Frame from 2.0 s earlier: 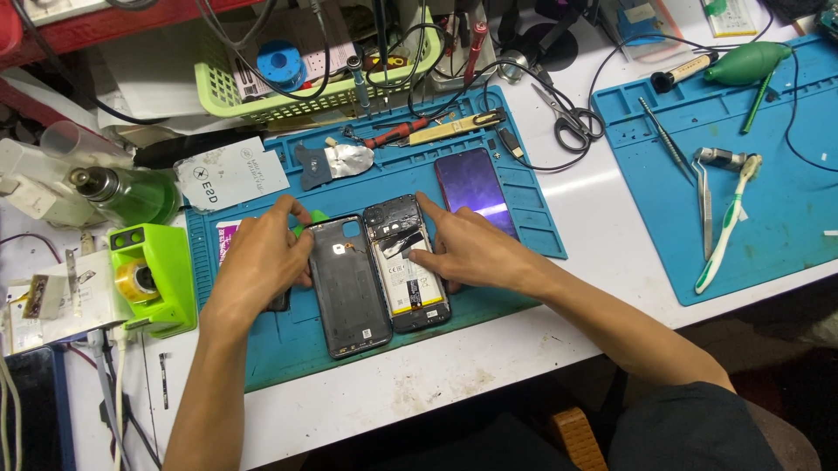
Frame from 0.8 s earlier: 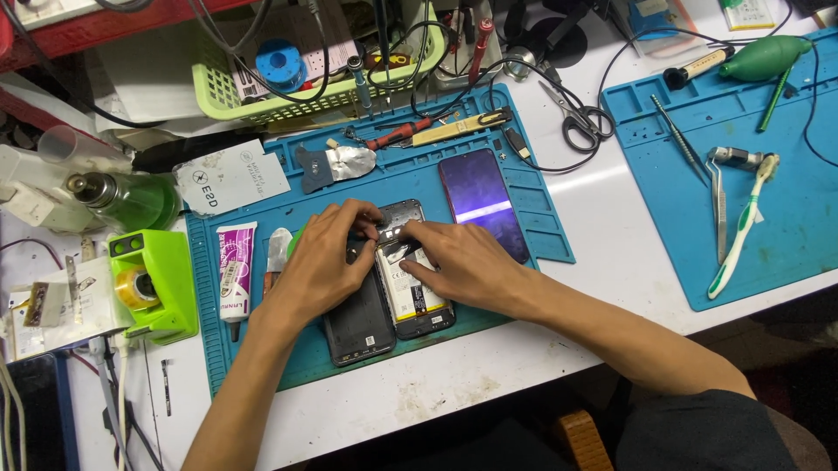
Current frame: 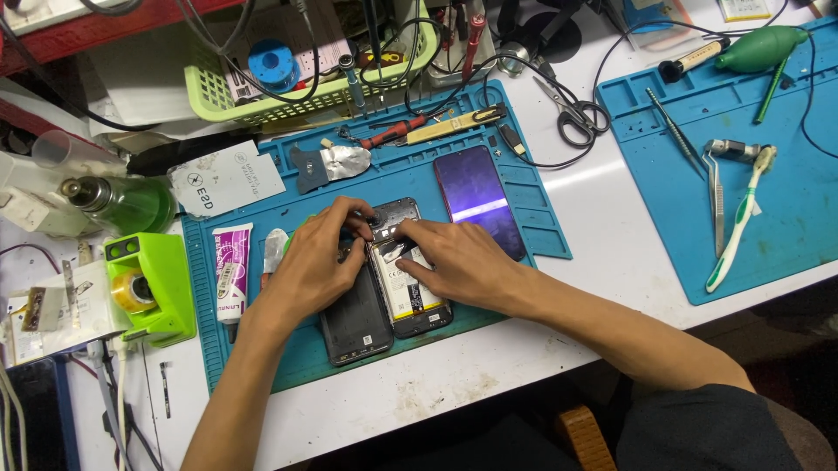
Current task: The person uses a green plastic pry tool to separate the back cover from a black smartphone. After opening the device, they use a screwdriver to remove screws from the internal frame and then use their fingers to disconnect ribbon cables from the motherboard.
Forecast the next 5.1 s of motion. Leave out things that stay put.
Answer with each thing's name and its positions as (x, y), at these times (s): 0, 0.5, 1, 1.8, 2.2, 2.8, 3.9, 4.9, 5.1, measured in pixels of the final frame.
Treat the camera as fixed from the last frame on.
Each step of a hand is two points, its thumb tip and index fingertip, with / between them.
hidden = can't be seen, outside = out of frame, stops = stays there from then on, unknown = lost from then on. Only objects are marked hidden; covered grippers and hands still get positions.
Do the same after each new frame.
right hand: (404, 261)/(395, 236) (404, 261)/(393, 234) (401, 261)/(373, 245) (404, 262)/(386, 249) stops

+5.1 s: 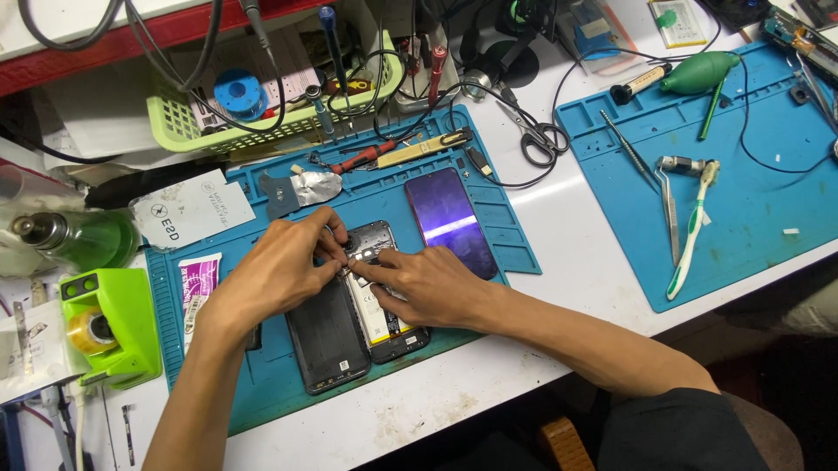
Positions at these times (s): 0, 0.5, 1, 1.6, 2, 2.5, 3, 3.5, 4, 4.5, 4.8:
left hand: (336, 268)/(343, 243) (336, 266)/(341, 243) (330, 264)/(337, 237) (330, 255)/(336, 230) (330, 259)/(335, 234) (333, 258)/(336, 231) (335, 255)/(339, 233) (327, 247)/(337, 222) stops

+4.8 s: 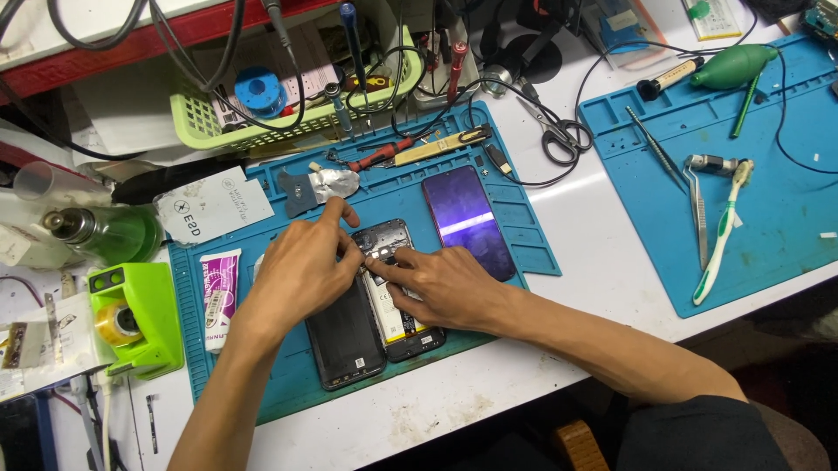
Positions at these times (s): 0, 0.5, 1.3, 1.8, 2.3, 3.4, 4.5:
silver precision screwdriver: (340, 114) (340, 114) (335, 119) (338, 107) (340, 146) (326, 143) (298, 190)
left hand: (347, 252)/(356, 225) (334, 219)/(343, 208) (348, 97)/(338, 110) (363, 93)/(342, 106) (338, 141)/(335, 139) (332, 136)/(336, 138) (294, 182)/(291, 176)

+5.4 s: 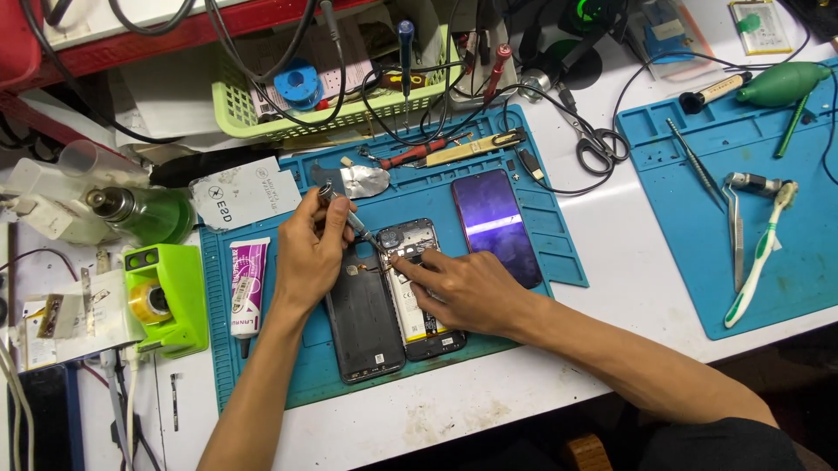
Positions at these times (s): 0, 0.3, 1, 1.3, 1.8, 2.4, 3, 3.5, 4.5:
black phone back cover: (361, 311) (361, 311) (361, 311) (361, 311) (361, 311) (361, 311) (361, 311) (361, 311) (308, 330)
silver precision screwdriver: (354, 222) (362, 225) (394, 214) (366, 208) (281, 222) (309, 208) (349, 221) stops
left hand: (340, 196)/(354, 211) (355, 200)/(363, 213) (400, 182)/(401, 203) (363, 164)/(372, 193) (259, 192)/(275, 208) (281, 201)/(288, 199) (324, 227)/(338, 215) (318, 218)/(326, 210) (266, 265)/(275, 264)
right hand: (417, 283)/(397, 264) (416, 283)/(395, 264) (417, 282)/(396, 263) (419, 284)/(402, 262) (411, 291)/(399, 268) (413, 285)/(410, 245) (422, 276)/(417, 246) (431, 270)/(426, 252) (414, 296)/(413, 231)

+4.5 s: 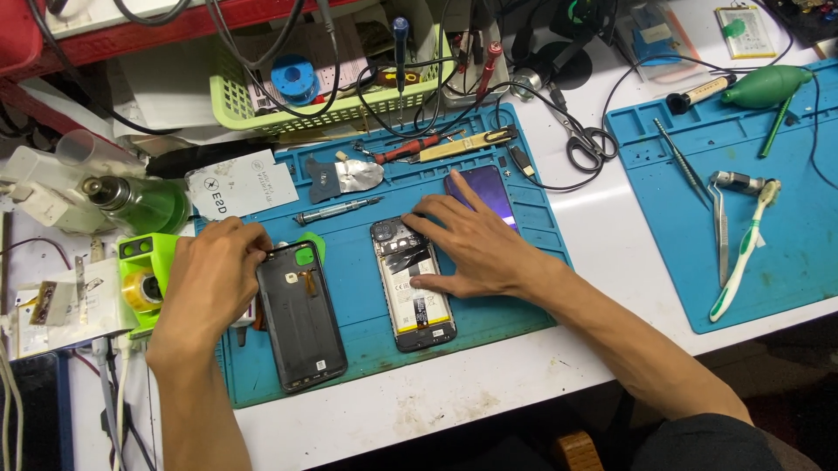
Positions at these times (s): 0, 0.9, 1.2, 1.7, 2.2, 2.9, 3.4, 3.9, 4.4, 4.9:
silver precision screwdriver: (338, 209) (347, 197) (357, 212) (359, 222) (364, 232) (374, 230) hidden hidden hidden hidden
left hand: (259, 254)/(268, 254) (330, 194)/(335, 196) (344, 203)/(344, 201) (354, 224)/(353, 222) (364, 233)/(365, 226) (368, 232)/(369, 234) (371, 241)/(384, 241) (378, 241)/(400, 231) (370, 244)/(383, 227) (388, 243)/(391, 230)
right hand: (405, 285)/(405, 222) (407, 294)/(407, 228) (406, 290)/(406, 227) (423, 258)/(413, 240) (428, 266)/(428, 262) (432, 276)/(417, 273) (431, 281)/(424, 277) (430, 283)/(426, 280) (446, 276)/(433, 273) (433, 307)/(417, 218)

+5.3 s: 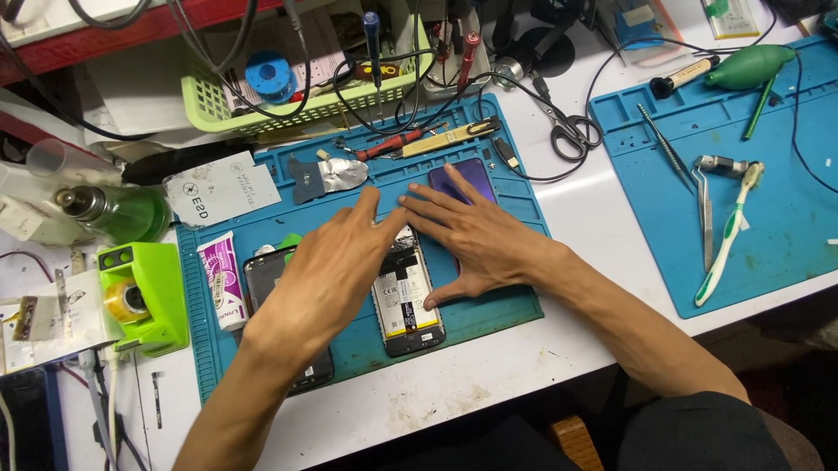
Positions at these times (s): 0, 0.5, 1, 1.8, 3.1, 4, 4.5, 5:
silver precision screwdriver: hidden hidden hidden (376, 240) hidden (399, 222) hidden hidden
left hand: (358, 254)/(394, 221) (354, 262)/(383, 235) (355, 246)/(370, 227) (339, 246)/(361, 227) (354, 239)/(370, 240) (370, 247)/(401, 240) (379, 242)/(383, 235) (392, 233)/(387, 228)
right hand: (418, 318)/(396, 213) (419, 313)/(395, 212) (417, 313)/(393, 212) (409, 250)/(412, 247) (413, 271)/(408, 234) (414, 272)/(411, 227) stops

